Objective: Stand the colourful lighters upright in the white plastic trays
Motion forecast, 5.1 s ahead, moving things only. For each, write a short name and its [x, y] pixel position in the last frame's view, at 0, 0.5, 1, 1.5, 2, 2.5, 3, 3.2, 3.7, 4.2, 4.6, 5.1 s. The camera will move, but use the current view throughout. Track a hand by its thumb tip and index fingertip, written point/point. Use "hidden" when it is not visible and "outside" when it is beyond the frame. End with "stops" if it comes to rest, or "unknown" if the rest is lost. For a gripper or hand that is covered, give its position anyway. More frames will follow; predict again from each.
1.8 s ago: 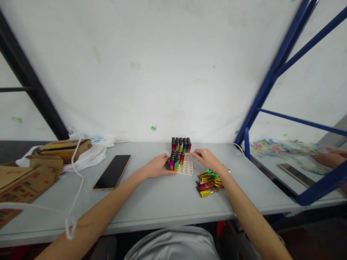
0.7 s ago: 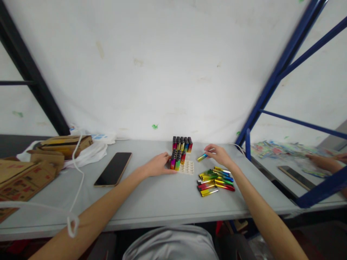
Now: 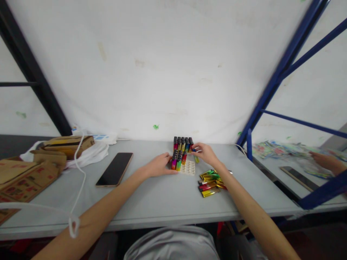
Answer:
blue and gold lighter: [196, 157] [193, 156] [193, 155] [197, 156] [197, 156] [193, 156] [186, 161] stops
pile of colourful lighters: [213, 183] [213, 183] [213, 183] [213, 183] [213, 183] [213, 183] [213, 183] [213, 183] [213, 183] [213, 183] [215, 182] [209, 171]
right hand: [192, 154]/[191, 150] [191, 151]/[190, 150] [189, 150]/[190, 155] [191, 153]/[194, 160] [190, 154]/[195, 161] [188, 153]/[187, 157] [186, 158]/[189, 163] [185, 160]/[190, 166] [183, 160]/[188, 163] [201, 150]/[202, 156] [216, 185]/[212, 168] [203, 181]/[201, 164]

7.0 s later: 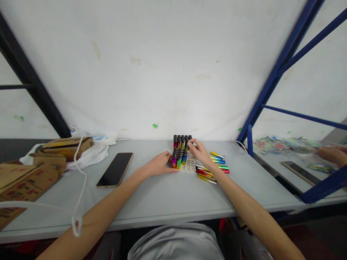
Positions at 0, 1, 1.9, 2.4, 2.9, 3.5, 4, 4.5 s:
green and gold lighter: [192, 147] [193, 151] [185, 159] stops
silver and gold lighter: [217, 155] [217, 155] [217, 155] [216, 155] [215, 154] [202, 144] [196, 148] [195, 150]
right hand: [187, 142]/[189, 146] [187, 150]/[187, 152] [183, 160]/[184, 159] [193, 149]/[197, 155] [214, 155]/[215, 157] [202, 142]/[204, 141] [198, 145]/[196, 146] unknown

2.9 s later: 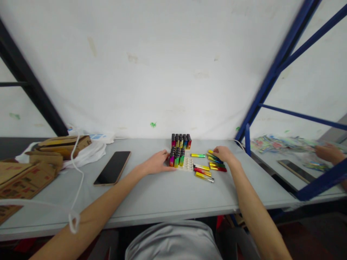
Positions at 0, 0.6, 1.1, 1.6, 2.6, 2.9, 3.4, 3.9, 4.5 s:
silver and gold lighter: [214, 153] [200, 143] [194, 146] [193, 149] [192, 153] [187, 159] [182, 162] stops
blue and gold lighter: [215, 157] [215, 157] [215, 157] [215, 157] [215, 157] [215, 157] [215, 157] [212, 152] [208, 148]
right hand: [212, 154]/[214, 155] [200, 141]/[202, 140] [196, 144]/[194, 145] unknown

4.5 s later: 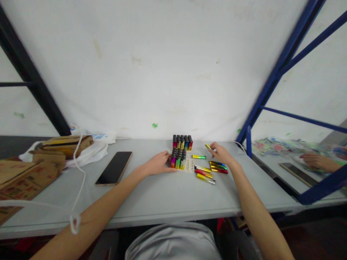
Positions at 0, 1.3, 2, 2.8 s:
blue and gold lighter: [210, 149] [194, 154] [193, 153] [187, 154]
right hand: [208, 150]/[208, 150] [192, 146]/[195, 159] [193, 145]/[187, 152] [185, 152]/[187, 152]

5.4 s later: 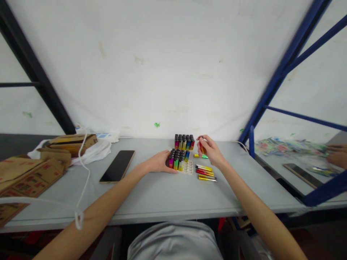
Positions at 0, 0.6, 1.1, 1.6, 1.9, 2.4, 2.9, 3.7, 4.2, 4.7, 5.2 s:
red and gold lighter: [202, 146] [198, 153] [198, 153] [196, 152] [196, 152] [190, 155] [188, 158] stops
blue and gold lighter: [220, 162] [220, 162] [220, 162] [220, 162] [220, 162] [220, 162] [220, 162] [220, 162] [213, 151] [193, 149] [195, 151]
right hand: [201, 140]/[198, 141] [196, 146]/[199, 156] [196, 146]/[198, 157] [197, 143]/[193, 155] [192, 148]/[191, 150] [188, 154]/[190, 155] [186, 159]/[189, 160] [216, 158]/[215, 158] [213, 153]/[215, 152] [195, 141]/[193, 146] [189, 148]/[193, 155]

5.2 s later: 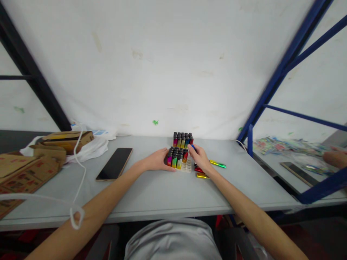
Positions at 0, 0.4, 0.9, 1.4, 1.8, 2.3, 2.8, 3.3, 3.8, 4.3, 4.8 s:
blue and gold lighter: [194, 149] [195, 151] [196, 148] [187, 155] [186, 157] stops
green and gold lighter: hidden hidden hidden hidden hidden hidden hidden hidden [199, 155] [199, 146] [199, 146]
right hand: [187, 146]/[191, 153] [188, 149]/[192, 157] [191, 146]/[190, 149] [185, 154]/[184, 152] [186, 156]/[184, 153] [187, 156]/[185, 153] [186, 156]/[185, 153] [187, 155]/[185, 150] [204, 156]/[203, 153] [199, 145]/[199, 145] [195, 144]/[195, 148]

